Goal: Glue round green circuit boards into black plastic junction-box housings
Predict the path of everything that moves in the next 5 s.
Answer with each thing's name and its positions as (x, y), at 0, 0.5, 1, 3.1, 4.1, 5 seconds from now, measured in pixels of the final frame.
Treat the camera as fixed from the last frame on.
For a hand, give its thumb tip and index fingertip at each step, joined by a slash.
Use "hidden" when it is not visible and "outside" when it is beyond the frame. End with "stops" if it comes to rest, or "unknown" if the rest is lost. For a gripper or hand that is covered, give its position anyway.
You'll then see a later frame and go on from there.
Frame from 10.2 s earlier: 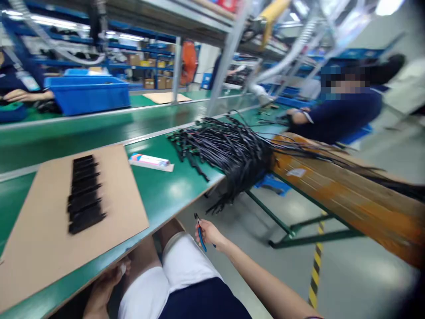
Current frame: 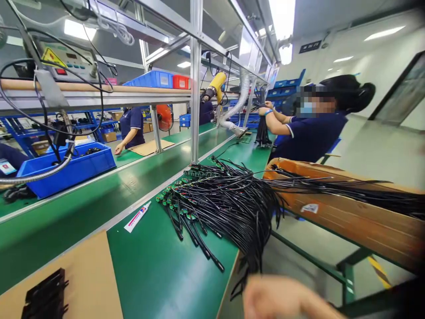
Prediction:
round green circuit board with cables: hidden hidden hidden (0, 283) outside (39, 288)
right hand: (228, 255)/(227, 257) (224, 154)/(228, 153) outside outside/(67, 147) unknown

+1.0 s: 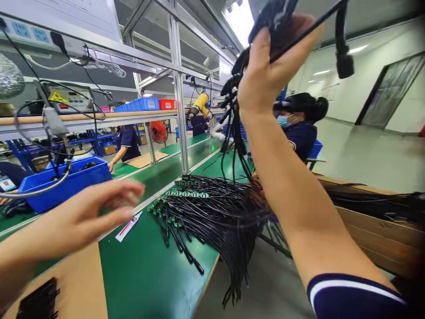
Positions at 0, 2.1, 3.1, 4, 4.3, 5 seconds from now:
round green circuit board with cables: hidden (9, 272) outside (36, 290) (27, 289) (27, 289)
round green circuit board with cables: hidden outside outside outside outside (27, 318)
right hand: (259, 40)/(281, 28) (7, 158)/(68, 165) unknown

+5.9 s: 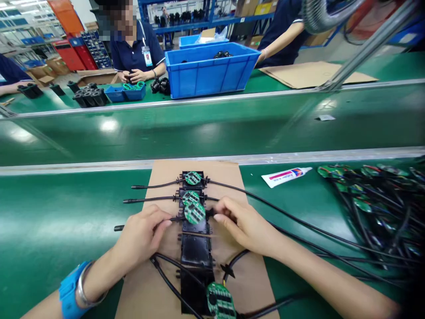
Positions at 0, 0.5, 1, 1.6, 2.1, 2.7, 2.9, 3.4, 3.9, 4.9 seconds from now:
white glue tube: (285, 176) (285, 176) (285, 176) (285, 176) (285, 176) (285, 176) (285, 176) (279, 180) (212, 149) (201, 152)
round green circuit board with cables: (220, 302) (220, 302) outside (197, 256) (192, 255) stops
round green circuit board with cables: hidden hidden outside outside outside (194, 292) (197, 296) (210, 294) stops
left hand: (168, 222)/(173, 222) (169, 226)/(169, 227) (174, 277)/(182, 282) (154, 249)/(156, 254) (157, 256)/(160, 259) (136, 315)/(141, 315) (163, 301)/(173, 283) (175, 254)/(185, 248) (176, 185)/(184, 179) (170, 195)/(190, 183)
right hand: (214, 218)/(215, 216) (226, 220)/(225, 228) outside (214, 249)/(209, 245) (217, 260)/(210, 246) (216, 285)/(207, 274) (221, 291)/(219, 289) (288, 175)/(278, 176) (211, 128)/(211, 131) (189, 132)/(194, 143)

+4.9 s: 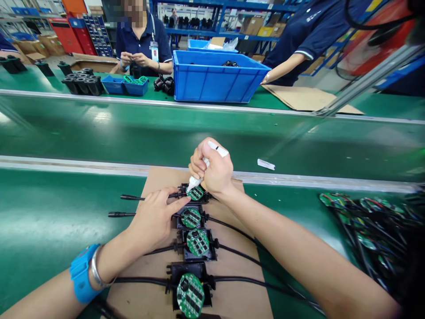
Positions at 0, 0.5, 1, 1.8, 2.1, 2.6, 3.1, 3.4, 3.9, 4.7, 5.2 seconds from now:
white glue tube: (207, 166) (216, 173) (216, 168) (196, 190) (203, 196) (211, 194) (226, 204) (210, 221) (231, 239) (222, 298) outside
left hand: (165, 211)/(189, 199) (164, 210)/(189, 199) (165, 210)/(188, 199) (160, 253)/(191, 230) (160, 252)/(191, 231) (159, 252)/(190, 230) (157, 268)/(191, 247) (155, 277)/(191, 253) (157, 275)/(191, 255) outside/(185, 316) outside/(186, 318)
right hand: (202, 143)/(205, 157) (212, 149)/(214, 165) (213, 144)/(216, 160) (189, 170)/(195, 185) (196, 173)/(204, 188) (204, 170)/(210, 185) (220, 179)/(222, 197) (209, 202)/(211, 219) (232, 216)/(233, 236) (231, 265)/(231, 287) (190, 304)/outside

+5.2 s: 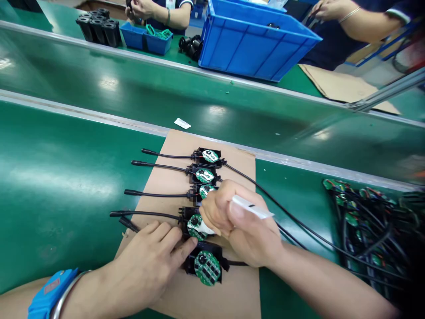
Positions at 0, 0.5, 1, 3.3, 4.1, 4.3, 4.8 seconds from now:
white glue tube: (232, 217) (242, 218) (278, 248) hidden (333, 188) (331, 197) (331, 197)
round green circuit board with cables: (207, 268) (207, 268) (207, 265) hidden (223, 282) (209, 267) (218, 269)
left hand: (164, 256)/(196, 240) (163, 254)/(195, 240) (167, 260)/(195, 244) outside (181, 267)/(194, 258) (178, 258)/(184, 254) (189, 272)/(191, 271)
right hand: (230, 204)/(228, 221) (244, 201)/(241, 218) (281, 236)/(270, 254) unknown

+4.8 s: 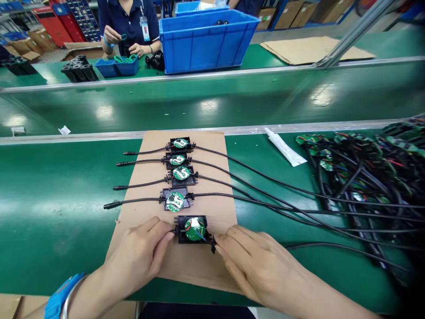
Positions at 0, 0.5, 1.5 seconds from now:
left hand: (166, 233)/(171, 234) (168, 227)/(175, 229) (172, 235)/(181, 226)
right hand: (228, 248)/(217, 249) (202, 240)/(198, 234) (206, 243)/(196, 229)

